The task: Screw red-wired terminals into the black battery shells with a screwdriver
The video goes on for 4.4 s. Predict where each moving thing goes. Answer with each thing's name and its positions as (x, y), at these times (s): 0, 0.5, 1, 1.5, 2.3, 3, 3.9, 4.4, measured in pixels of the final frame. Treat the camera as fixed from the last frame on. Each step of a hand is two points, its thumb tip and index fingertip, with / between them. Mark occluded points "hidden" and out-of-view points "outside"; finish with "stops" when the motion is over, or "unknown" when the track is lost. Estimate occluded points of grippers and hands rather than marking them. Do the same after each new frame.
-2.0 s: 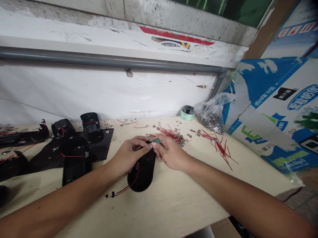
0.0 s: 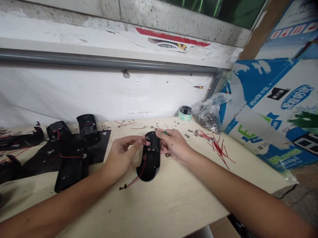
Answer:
black battery shell with wire lead: (149, 157) (149, 156) (150, 156) (153, 159) (159, 164) (164, 163) (160, 164) (160, 163)
green-handled screwdriver: (164, 132) (164, 133) (164, 133) (164, 134) (160, 138) (159, 138) (161, 138) (162, 136)
metal terminal with red wire: (146, 141) (146, 139) (150, 142) (150, 150) (152, 156) (154, 158) (152, 158) (153, 154)
left hand: (146, 139)/(149, 141) (149, 140)/(150, 138) (152, 142)/(153, 142) (151, 149)/(151, 151) (154, 155)/(154, 158) (156, 156)/(155, 160) (152, 159)/(154, 166) (154, 155)/(156, 152)
right hand: (155, 132)/(159, 139) (156, 131)/(161, 139) (156, 131)/(164, 139) (154, 133)/(156, 138) (150, 143)/(151, 143) (151, 145)/(154, 147) (152, 142)/(158, 146) (153, 138)/(156, 141)

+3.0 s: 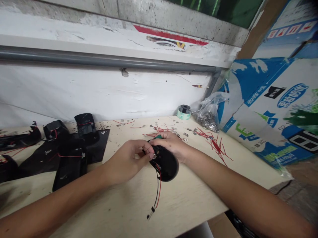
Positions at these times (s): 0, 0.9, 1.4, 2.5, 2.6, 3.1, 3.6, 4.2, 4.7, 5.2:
black battery shell with wire lead: (163, 161) (159, 163) (159, 161) (155, 156) (154, 158) (154, 164) (153, 159) (154, 159) (153, 157) (155, 161)
green-handled screwdriver: (158, 137) (160, 137) (161, 135) (163, 140) (163, 140) (163, 145) stops
metal terminal with red wire: (154, 156) (152, 157) (152, 153) (150, 147) (150, 147) hidden hidden hidden hidden hidden
left hand: (156, 154)/(155, 158) (151, 158)/(153, 165) (153, 154)/(155, 151) (149, 142)/(154, 146) (148, 142)/(154, 146) (150, 145)/(155, 149) (147, 141)/(154, 147) (149, 143)/(154, 147) (148, 141)/(153, 147) (150, 144)/(155, 148)
right hand: (151, 144)/(153, 146) (151, 141)/(157, 145) (152, 137)/(155, 140) (151, 149)/(151, 145) (151, 149)/(152, 147) (153, 153)/(153, 153) (148, 154)/(152, 150) (149, 151)/(152, 147) (149, 151)/(152, 147) (151, 151)/(152, 150)

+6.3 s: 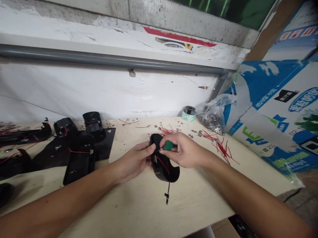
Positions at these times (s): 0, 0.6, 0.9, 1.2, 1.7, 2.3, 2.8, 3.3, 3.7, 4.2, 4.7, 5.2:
black battery shell with wire lead: (162, 162) (159, 154) stops
green-handled screwdriver: (169, 145) (169, 136) (164, 133) (166, 132) (164, 147) (162, 149) stops
left hand: (157, 145)/(163, 146) (154, 142)/(162, 142) (154, 144)/(161, 141) (154, 144)/(160, 139) (156, 146)/(161, 141) (157, 147)/(163, 144) (156, 146)/(162, 144) (156, 146)/(164, 143) (156, 147)/(162, 143) (155, 148)/(162, 144) (156, 149)/(162, 146) (155, 146)/(163, 143)
right hand: (162, 153)/(161, 152) (159, 144)/(158, 136) (160, 135)/(163, 138) (160, 133)/(164, 140) (158, 142)/(158, 144) (155, 144)/(155, 144) stops

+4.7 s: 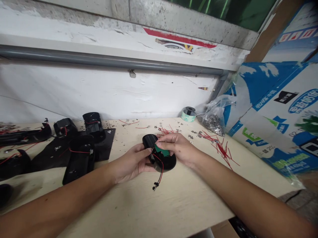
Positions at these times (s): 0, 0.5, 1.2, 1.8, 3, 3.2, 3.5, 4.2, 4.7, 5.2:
black battery shell with wire lead: (159, 153) (159, 153) (159, 155) (159, 155) (156, 155) (161, 151) (161, 150) (161, 150) (161, 145) (161, 145)
green-handled screwdriver: (162, 150) (162, 150) (162, 152) (162, 153) (171, 151) hidden hidden hidden hidden hidden
left hand: (156, 150)/(162, 146) (154, 147)/(163, 143) (157, 150)/(162, 147) (158, 150)/(162, 147) (154, 140)/(162, 135) (150, 139)/(155, 136) (157, 147)/(158, 142) (157, 150)/(159, 146) (156, 149)/(162, 146) (158, 149)/(166, 148)
right hand: (156, 145)/(156, 145) (155, 145)/(156, 144) (154, 146)/(155, 148) (154, 148)/(155, 148) (163, 133)/(160, 150) (163, 131)/(161, 145) (159, 136)/(161, 146) (159, 136)/(160, 144) (161, 132)/(161, 142) (162, 133)/(163, 144)

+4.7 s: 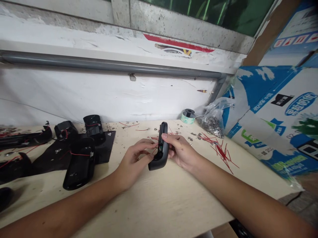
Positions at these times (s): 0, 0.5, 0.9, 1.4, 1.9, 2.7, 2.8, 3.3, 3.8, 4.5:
black battery shell with wire lead: (161, 148) (161, 148) (161, 146) (162, 145) (165, 142) (155, 157) (153, 153) (146, 143) (148, 146) (157, 158)
green-handled screwdriver: hidden hidden hidden hidden hidden hidden hidden (172, 143) (177, 135) hidden
left hand: (156, 152)/(162, 148) (158, 152)/(166, 151) (155, 149)/(161, 143) (152, 153)/(162, 150) (153, 163)/(168, 151) (160, 149)/(159, 156) (155, 144)/(154, 151) (148, 135)/(145, 141) (150, 138)/(148, 143) (156, 150)/(154, 142)
right hand: (161, 135)/(161, 145) (161, 135)/(163, 146) (163, 133)/(162, 141) (164, 132)/(161, 139) (170, 130)/(162, 134) (160, 141)/(159, 146) (164, 132)/(162, 136) (167, 148)/(169, 149) (171, 136)/(170, 138) (171, 129)/(174, 131)

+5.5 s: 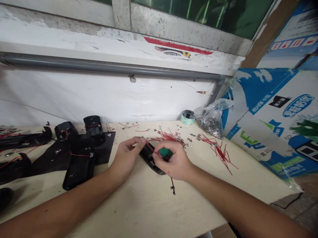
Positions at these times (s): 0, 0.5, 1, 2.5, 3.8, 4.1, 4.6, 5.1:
black battery shell with wire lead: (153, 159) (156, 161) (156, 161) (156, 161) (156, 161) (156, 161) (152, 161) (160, 155)
green-handled screwdriver: (165, 153) (167, 148) (162, 139) (159, 145) (161, 142) (171, 136) (167, 149) hidden
metal terminal with red wire: (149, 145) (140, 142) (152, 150) (153, 151) (153, 146) (152, 149) stops
left hand: (147, 139)/(148, 146) (142, 135)/(143, 142) (154, 150)/(154, 154) (154, 153)/(156, 159) (154, 147)/(153, 149) (154, 149)/(151, 152) stops
right hand: (154, 156)/(155, 157) (165, 143)/(160, 140) (157, 140)/(156, 137) (152, 147)/(154, 152) (155, 142)/(157, 147) (165, 135)/(163, 131) (157, 150)/(165, 158) (158, 138)/(160, 146)

